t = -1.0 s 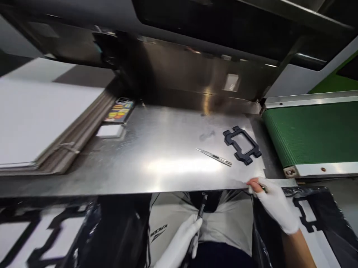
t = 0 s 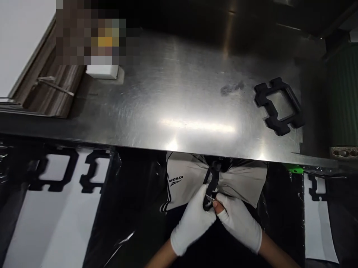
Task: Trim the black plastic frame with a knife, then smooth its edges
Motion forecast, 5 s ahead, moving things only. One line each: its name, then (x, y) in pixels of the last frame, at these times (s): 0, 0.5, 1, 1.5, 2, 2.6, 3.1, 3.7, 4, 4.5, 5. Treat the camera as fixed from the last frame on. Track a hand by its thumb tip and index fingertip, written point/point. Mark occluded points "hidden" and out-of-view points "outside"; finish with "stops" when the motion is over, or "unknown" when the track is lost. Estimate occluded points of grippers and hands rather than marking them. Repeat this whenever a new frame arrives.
black plastic frame: (211, 186) (214, 187) (216, 186) (215, 186) (213, 186) (207, 184) (206, 192) (194, 187) (178, 186) (192, 185) (193, 185)
slim metal knife: (214, 201) (219, 201) (220, 201) (220, 200) (218, 200) (240, 194) (228, 188) (228, 194) (216, 204) (212, 202) (213, 202)
left hand: (216, 206)/(220, 192) (217, 203)/(220, 198) (218, 203)/(220, 197) (219, 203)/(219, 199) (216, 204)/(218, 199) (207, 203)/(212, 202) (201, 196)/(202, 199) (202, 201)/(207, 193) (199, 190)/(195, 191) (210, 201)/(201, 194) (211, 199)/(200, 202)
right hand: (213, 201)/(217, 213) (216, 199)/(210, 201) (217, 198)/(212, 203) (217, 198)/(212, 204) (215, 199)/(214, 210) (227, 191)/(231, 195) (216, 188)/(217, 185) (213, 192)/(215, 191) (213, 209)/(209, 195) (211, 202)/(215, 206) (212, 201)/(216, 207)

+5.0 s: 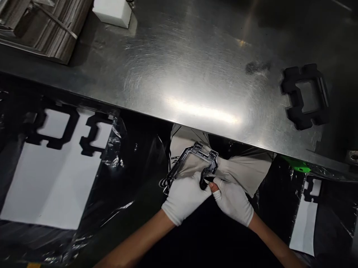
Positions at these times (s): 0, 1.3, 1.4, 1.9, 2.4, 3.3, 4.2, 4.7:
black plastic frame: (194, 165) (193, 165) (193, 163) (198, 173) (199, 173) (203, 172) (179, 177) (157, 182)
slim metal knife: (213, 184) (217, 179) (220, 177) (224, 175) (226, 178) (217, 183) (223, 103) (204, 54)
left hand: (211, 181)/(199, 183) (209, 177)/(199, 180) (207, 174)/(201, 180) (180, 164)/(204, 187) (194, 187)/(209, 179) (199, 203)/(204, 192) (176, 211)/(182, 195) (160, 213)/(163, 194)
right hand: (212, 183)/(215, 190) (215, 180)/(218, 189) (218, 178)/(221, 187) (223, 178)/(219, 181) (226, 178)/(219, 186) (213, 184)/(224, 195) (222, 109)/(222, 112) (106, 28)/(102, 16)

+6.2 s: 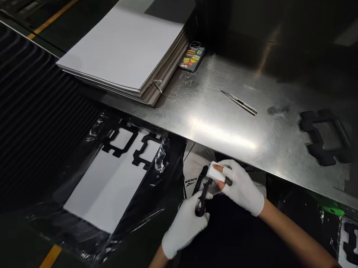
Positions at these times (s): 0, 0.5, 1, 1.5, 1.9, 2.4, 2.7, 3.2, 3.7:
white sponge block: (216, 173) (212, 172) (212, 173) (213, 176) (207, 188) (209, 182) (209, 186) (210, 182) (219, 171)
left hand: (206, 217)/(211, 203) (199, 215)/(204, 203) (200, 213)/(205, 203) (201, 214)/(206, 201) stops

